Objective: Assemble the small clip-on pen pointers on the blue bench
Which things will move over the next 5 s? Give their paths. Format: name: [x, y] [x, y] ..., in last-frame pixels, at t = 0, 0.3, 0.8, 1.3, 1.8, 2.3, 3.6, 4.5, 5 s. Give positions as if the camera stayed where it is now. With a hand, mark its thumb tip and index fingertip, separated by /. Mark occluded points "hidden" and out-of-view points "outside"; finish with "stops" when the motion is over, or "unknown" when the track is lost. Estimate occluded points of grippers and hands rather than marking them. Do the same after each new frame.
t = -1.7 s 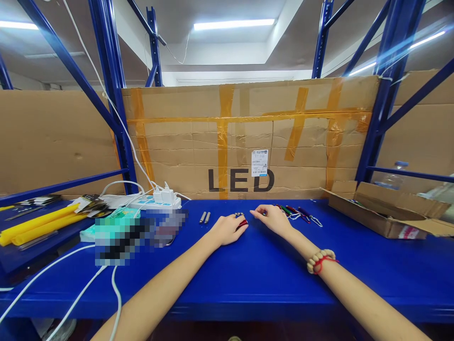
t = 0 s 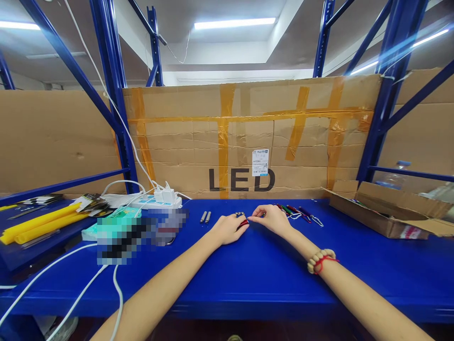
left hand: [247, 226]/[245, 223] [248, 226]/[245, 223] [248, 226]/[245, 223] [247, 225]/[245, 223] [247, 222]/[247, 217] [244, 220]/[242, 220] [245, 227]/[246, 230] [242, 219]/[246, 216] [242, 218]/[245, 218]
right hand: [248, 217]/[254, 218] [248, 214]/[253, 218] [248, 211]/[253, 220] [248, 209]/[248, 211] [244, 210]/[242, 209] [244, 214]/[244, 213] [244, 224]/[250, 229] [242, 215]/[244, 219] [244, 217]/[244, 216]

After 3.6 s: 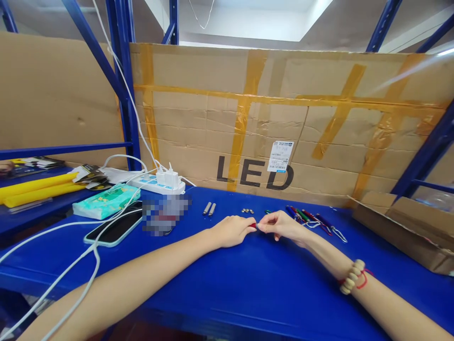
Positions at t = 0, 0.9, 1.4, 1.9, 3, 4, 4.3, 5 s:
red pen pointer barrel: [253, 225] [249, 216] [247, 215] [250, 221] [249, 215] [238, 205] [242, 208] [250, 211]
small silver button battery: [258, 226] [255, 220] [254, 217] [256, 222] hidden hidden hidden hidden
left hand: [254, 228]/[254, 231] [251, 218]/[256, 216] [251, 217]/[255, 217] [254, 225]/[256, 228] [251, 218]/[256, 214] [244, 203]/[244, 208] [250, 207]/[249, 211] [255, 211]/[257, 214]
right hand: [255, 226]/[259, 231] [253, 215]/[253, 218] [255, 217]/[254, 215] [254, 221]/[257, 221] [253, 215]/[254, 218] [270, 209]/[265, 210] [269, 216]/[267, 217] [261, 208]/[257, 208]

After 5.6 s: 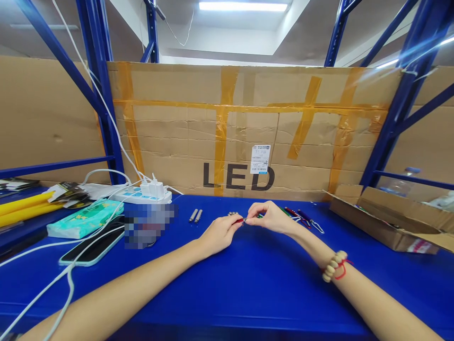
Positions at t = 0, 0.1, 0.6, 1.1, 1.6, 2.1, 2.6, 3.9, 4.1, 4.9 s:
red pen pointer barrel: [238, 221] [237, 222] [236, 220] [234, 218] [235, 221] [237, 228] [236, 223] [233, 219] [234, 219] [226, 212]
left hand: [241, 223]/[245, 227] [241, 223]/[243, 229] [240, 221]/[244, 222] [240, 219]/[245, 217] [241, 222]/[242, 223] [242, 230]/[241, 233] [240, 225]/[239, 227] [235, 220]/[238, 218] [235, 221]/[239, 219] [226, 213]/[230, 212]
right hand: [244, 222]/[249, 224] [243, 224]/[247, 226] [239, 223]/[244, 225] [240, 218]/[243, 221] [243, 222]/[245, 221] [242, 227]/[246, 227] [243, 222]/[243, 224] [236, 221]/[240, 219] [236, 221]/[241, 220] [222, 207]/[228, 208]

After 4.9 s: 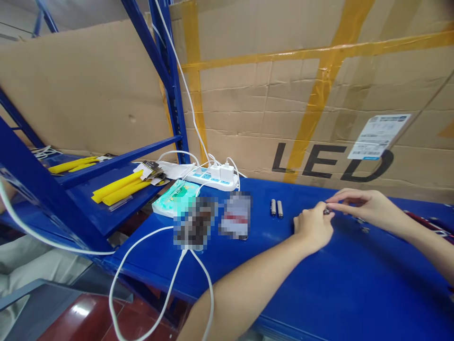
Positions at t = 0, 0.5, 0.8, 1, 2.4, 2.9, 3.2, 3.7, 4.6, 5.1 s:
red pen pointer barrel: [326, 211] hidden hidden hidden [317, 211] [322, 210] [327, 214] [326, 210] [327, 215] [334, 229]
small silver button battery: hidden hidden hidden hidden [337, 205] [332, 207] [336, 205] [340, 209] [339, 212] [342, 232]
left hand: [331, 214]/[331, 212] [327, 215]/[325, 216] [326, 216]/[324, 215] [326, 215]/[324, 215] [324, 212]/[325, 210] [328, 213]/[330, 208] [335, 217]/[335, 211] [334, 212]/[338, 214] [337, 218]/[341, 217] [339, 233]/[341, 235]
right hand: [329, 208]/[326, 206] [322, 213]/[319, 210] [321, 213]/[317, 209] [320, 213]/[316, 209] [340, 208]/[337, 206] [334, 209]/[333, 207] [337, 207]/[337, 205] [344, 204]/[338, 207] [343, 212]/[336, 216] [343, 230]/[340, 234]

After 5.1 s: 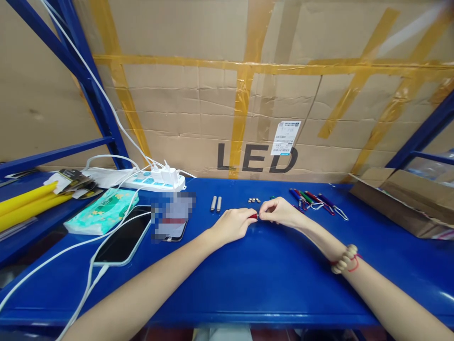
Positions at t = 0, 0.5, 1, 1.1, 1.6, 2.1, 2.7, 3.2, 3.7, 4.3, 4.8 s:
red pen pointer barrel: [253, 216] [253, 215] [250, 209] [249, 207] [252, 211] [252, 219] [253, 215] [252, 213] [247, 210] [247, 208] [242, 199]
red pointer cap with clip: hidden hidden hidden hidden hidden hidden hidden hidden hidden [286, 200] [264, 206]
small silver button battery: [258, 217] [258, 214] [258, 204] [258, 202] [259, 210] [260, 221] [259, 215] hidden hidden hidden hidden
left hand: [255, 218]/[258, 220] [255, 217]/[260, 215] [254, 210]/[260, 206] [253, 209]/[258, 204] [255, 212]/[261, 212] [256, 220]/[256, 222] [255, 217]/[255, 219] [256, 216]/[256, 214] [256, 211]/[253, 209] [254, 207]/[250, 212] [255, 197]/[248, 204]
right hand: [257, 216]/[258, 219] [257, 211]/[261, 219] [257, 204]/[256, 209] [259, 204]/[256, 202] [258, 211]/[260, 209] [257, 219]/[260, 219] [258, 215]/[259, 216] [259, 211]/[259, 214] [281, 188]/[280, 189] [288, 202]/[284, 202] [261, 205]/[254, 202]

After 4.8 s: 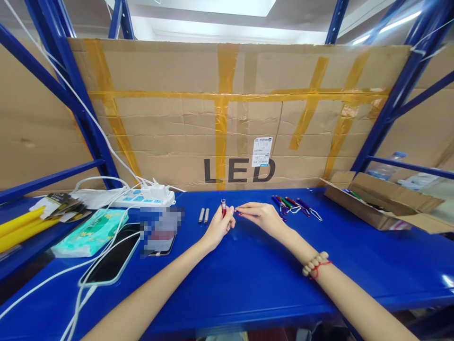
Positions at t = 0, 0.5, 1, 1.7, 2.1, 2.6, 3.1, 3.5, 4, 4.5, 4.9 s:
red pen pointer barrel: [224, 209] [226, 213] [228, 216] [229, 219] [226, 217] [233, 216] [233, 215] [231, 213] [235, 220] [281, 190] hidden
red pointer cap with clip: [245, 214] [241, 217] [242, 220] [241, 227] [240, 222] [242, 209] [242, 210] [243, 212] [246, 222] [290, 193] hidden
right hand: [242, 213]/[236, 211] [238, 221]/[230, 214] [237, 224]/[230, 219] [236, 228]/[234, 229] [235, 223]/[232, 225] [241, 209]/[235, 205] [239, 210]/[234, 207] [239, 211]/[233, 207] [238, 224]/[232, 209] [285, 192]/[283, 190] [317, 204]/[318, 203]

